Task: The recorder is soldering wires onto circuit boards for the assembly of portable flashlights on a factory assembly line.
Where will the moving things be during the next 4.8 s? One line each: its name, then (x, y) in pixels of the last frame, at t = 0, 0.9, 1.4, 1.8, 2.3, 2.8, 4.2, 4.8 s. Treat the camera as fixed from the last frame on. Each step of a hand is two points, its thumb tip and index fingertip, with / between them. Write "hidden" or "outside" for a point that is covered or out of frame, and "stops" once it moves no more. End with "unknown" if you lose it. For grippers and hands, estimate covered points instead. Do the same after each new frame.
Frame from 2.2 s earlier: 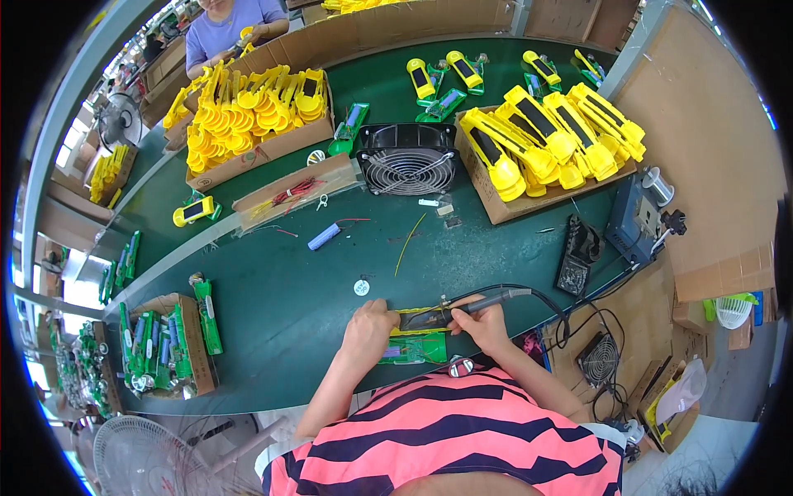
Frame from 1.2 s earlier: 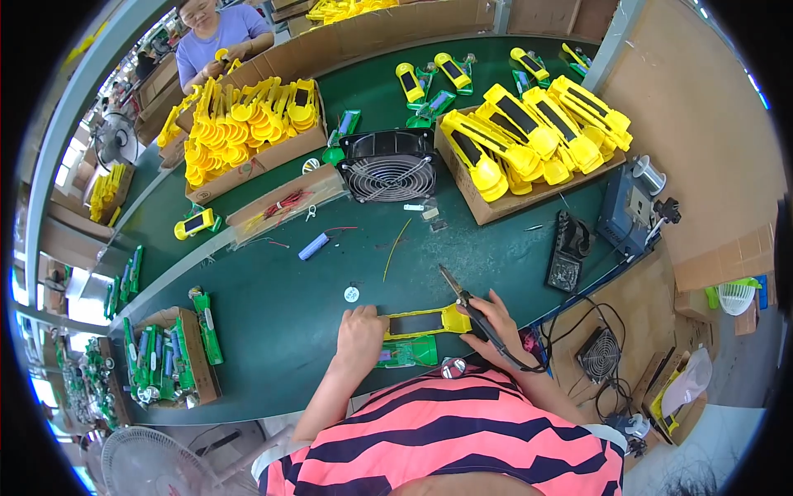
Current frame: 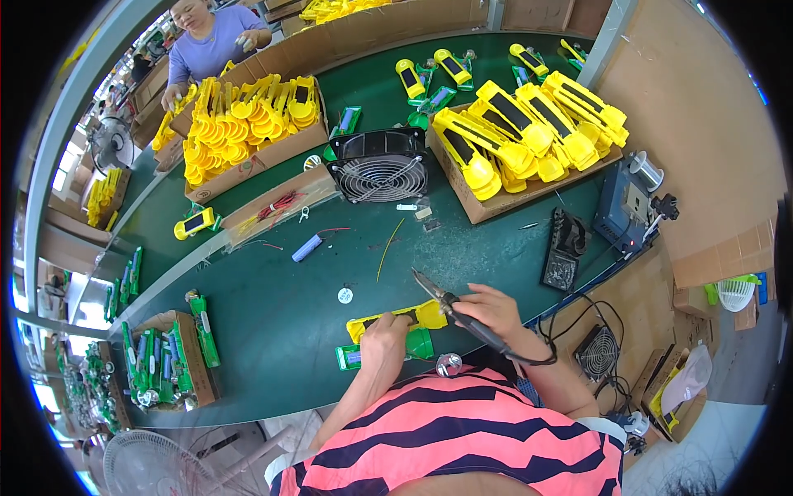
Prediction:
soldering iron: (461, 317) (476, 290) (484, 297) (461, 329) (434, 328) (444, 311) (485, 335) (508, 318)
green flashlight body with battery: (387, 351) (387, 351) (387, 351) (387, 351) (387, 351) (396, 339) (398, 337) (403, 335)
left hand: (402, 333)/(407, 326) (407, 325)/(408, 324) (407, 325)/(408, 324) (407, 324)/(407, 323) (402, 330)/(398, 327) (407, 338)/(408, 333) (400, 344)/(396, 342) (407, 337)/(403, 338)
right hand: (457, 322)/(455, 303) (456, 309)/(453, 298) (463, 311)/(462, 301) (445, 348)/(452, 313) (430, 360)/(433, 311) (437, 339)/(437, 295) (468, 336)/(470, 327) (492, 318)/(493, 310)

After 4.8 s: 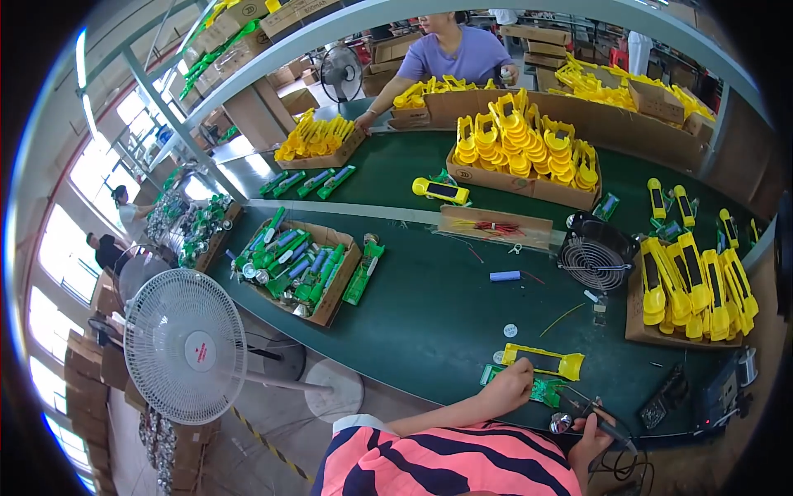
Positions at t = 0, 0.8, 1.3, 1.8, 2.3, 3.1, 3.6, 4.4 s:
soldering iron: (601, 422) (582, 421) (588, 425) (588, 422) (590, 420) (600, 415) (630, 388) (640, 412)
left hand: (527, 389)/(525, 388) (490, 399)/(511, 391) (507, 399)/(524, 392) (509, 402)/(526, 391) (511, 401)/(526, 392) (514, 402)/(524, 393) (529, 366)/(533, 349) (501, 389)/(503, 372)
right hand: (591, 415)/(595, 409) (574, 416)/(579, 407) (576, 420)/(581, 412) (573, 417)/(579, 411) (569, 413)/(575, 407) (586, 409)/(592, 403) (614, 396)/(613, 394) (633, 401)/(637, 396)

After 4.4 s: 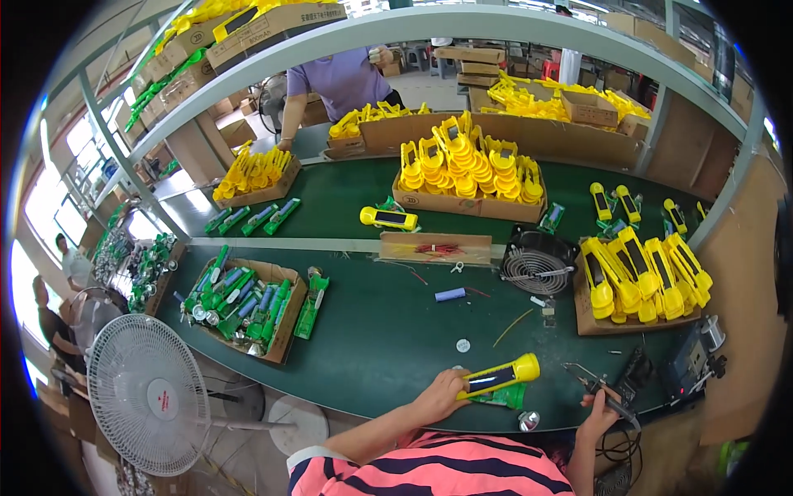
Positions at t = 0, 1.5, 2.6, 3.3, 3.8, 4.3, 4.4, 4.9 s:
soldering iron: (608, 399) hidden (546, 395) (524, 407) (529, 398) (526, 394) (525, 393) (538, 401)
yellow flashlight cover with solar panel: (496, 378) (337, 207) stops
green flashlight body with battery: (496, 396) (347, 212) stops
green flashlight body with battery: (311, 306) (319, 297) (445, 397) (438, 402) stops
yellow flashlight cover with solar panel: hidden hidden (521, 360) (489, 386) stops
left hand: (464, 403)/(463, 387) (332, 309)/(319, 303) (430, 409)/(442, 398) (466, 376)/(468, 370) (451, 378)/(456, 378) stops

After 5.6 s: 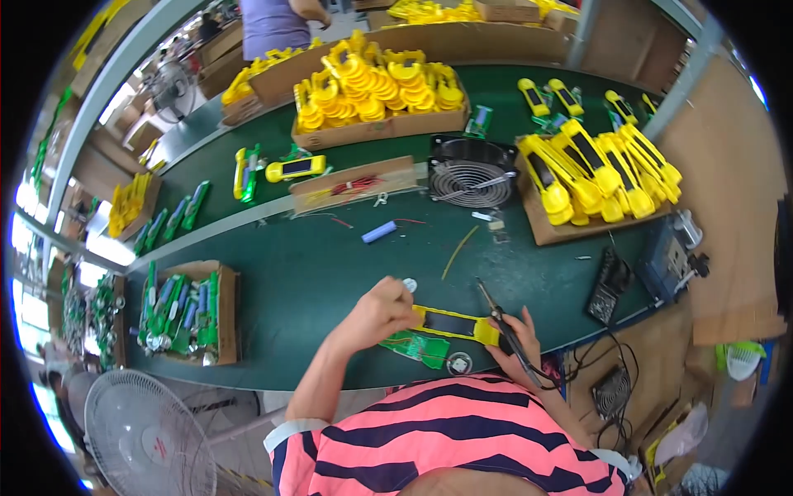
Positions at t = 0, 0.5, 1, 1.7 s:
soldering iron: (507, 332) (503, 331) (497, 329) (522, 321)
left hand: (413, 329)/(417, 323) (436, 350)/(437, 343) (445, 341)/(450, 335) (443, 332)/(448, 329)
right hand: (489, 346)/(499, 319) (485, 346)/(494, 316) (482, 342)/(488, 312) (505, 326)/(504, 320)

